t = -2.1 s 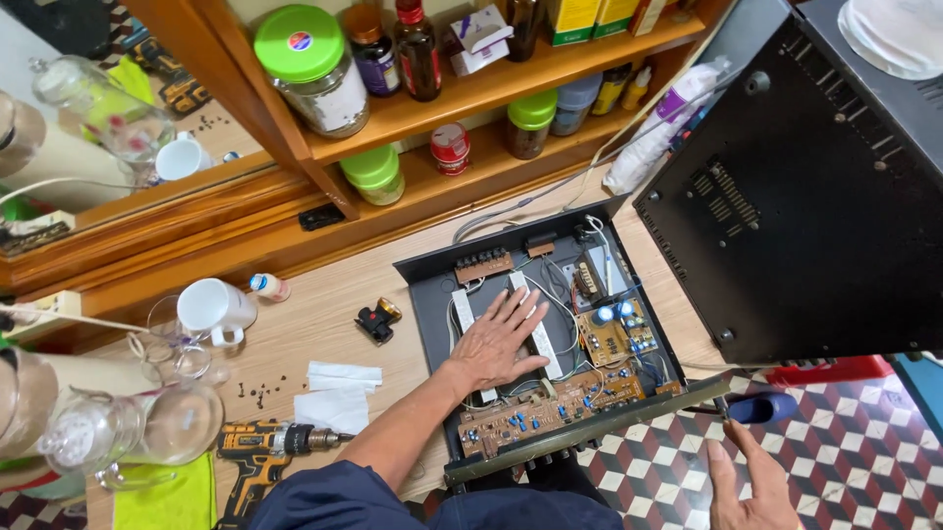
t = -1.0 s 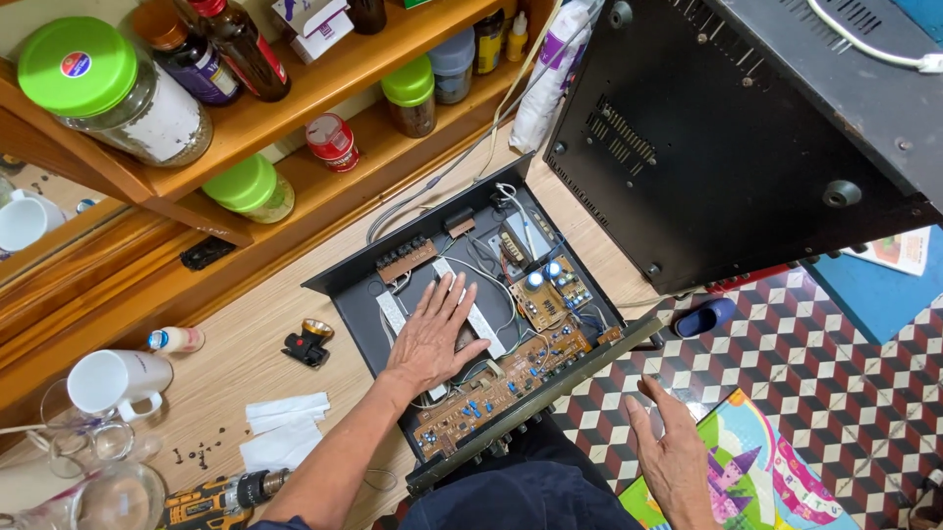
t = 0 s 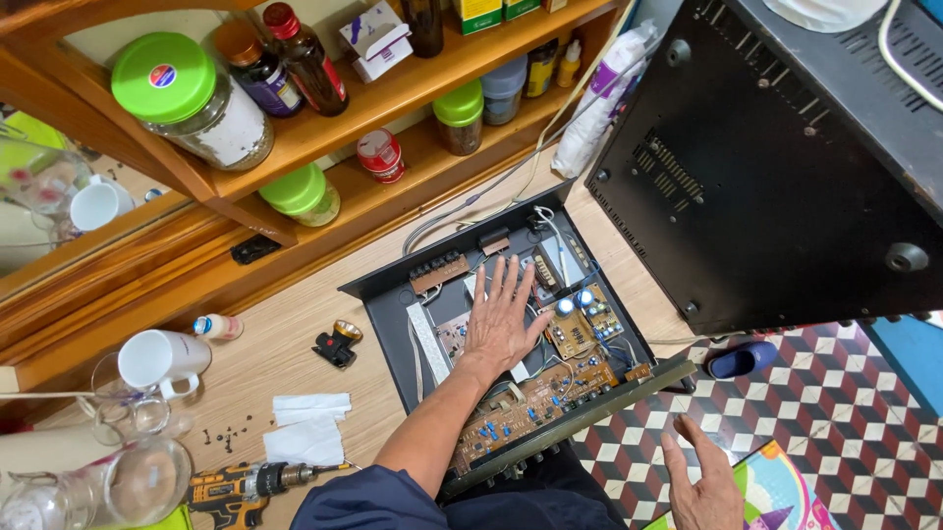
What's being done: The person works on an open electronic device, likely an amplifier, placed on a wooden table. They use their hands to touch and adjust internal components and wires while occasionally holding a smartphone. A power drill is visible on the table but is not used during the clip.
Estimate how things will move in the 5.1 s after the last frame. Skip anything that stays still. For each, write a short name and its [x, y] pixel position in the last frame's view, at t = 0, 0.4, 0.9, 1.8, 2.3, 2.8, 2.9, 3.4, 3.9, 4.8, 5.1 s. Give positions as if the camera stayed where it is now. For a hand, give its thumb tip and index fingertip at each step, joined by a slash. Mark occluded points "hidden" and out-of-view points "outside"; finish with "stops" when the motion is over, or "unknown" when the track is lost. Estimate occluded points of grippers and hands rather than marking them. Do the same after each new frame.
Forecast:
left hand: [553, 312]/[532, 264] [548, 308]/[526, 261] [391, 343]/[378, 323] [419, 328]/[413, 325] [422, 331]/[417, 327] [422, 328]/[418, 325] [422, 328]/[418, 324] [419, 334]/[405, 316] [469, 329]/[447, 308] [478, 333]/[455, 306] [478, 332]/[452, 305]
right hand: [664, 436]/[681, 416] [661, 430]/[672, 409] [457, 303]/[461, 269] [474, 286]/[478, 288] [473, 282]/[480, 288] [469, 281]/[478, 291] [469, 282]/[479, 291] [473, 282]/[482, 284] [471, 285]/[476, 278] stops

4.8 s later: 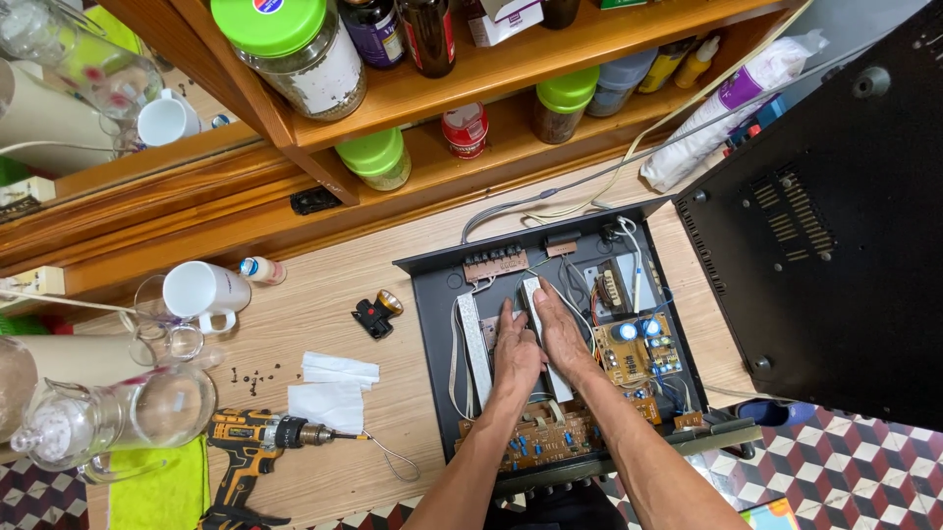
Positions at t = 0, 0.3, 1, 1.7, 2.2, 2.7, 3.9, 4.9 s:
left hand: [524, 338]/[504, 303] [525, 338]/[502, 302] [523, 341]/[505, 306] [528, 367]/[513, 346] [531, 373]/[517, 352] [531, 372]/[517, 348] [533, 370]/[520, 350] [534, 377]/[518, 357]
right hand: [538, 293]/[538, 279] [538, 295]/[537, 282] [538, 293]/[538, 280] [536, 294]/[540, 284] [537, 295]/[540, 284] [536, 295]/[540, 283] [537, 296]/[540, 284] [541, 299]/[538, 299]

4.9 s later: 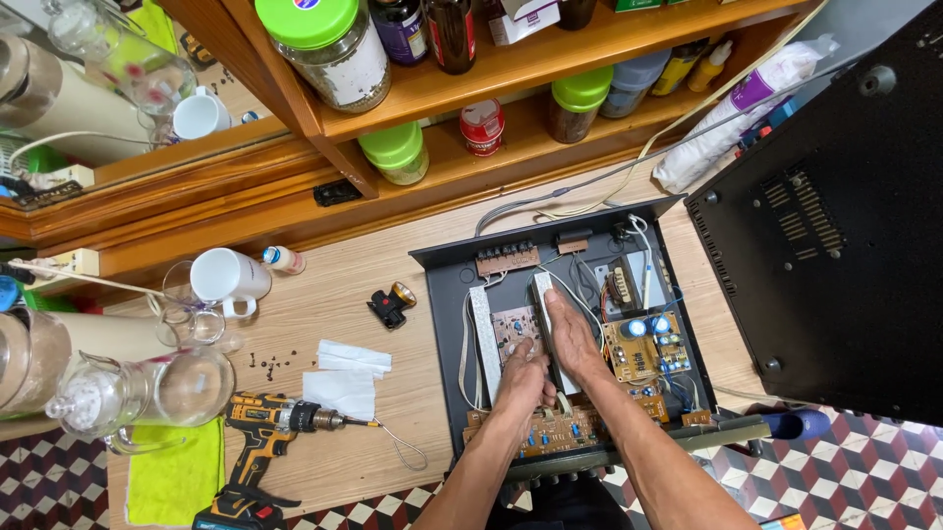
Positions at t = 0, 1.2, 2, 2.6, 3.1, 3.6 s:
left hand: [542, 370]/[527, 351] [469, 313]/[464, 302] [478, 315]/[468, 298] stops
right hand: [551, 291]/[548, 294] [553, 290]/[551, 293] [554, 290]/[551, 295] [553, 290]/[552, 298] [552, 291]/[549, 297] [569, 301]/[569, 287]

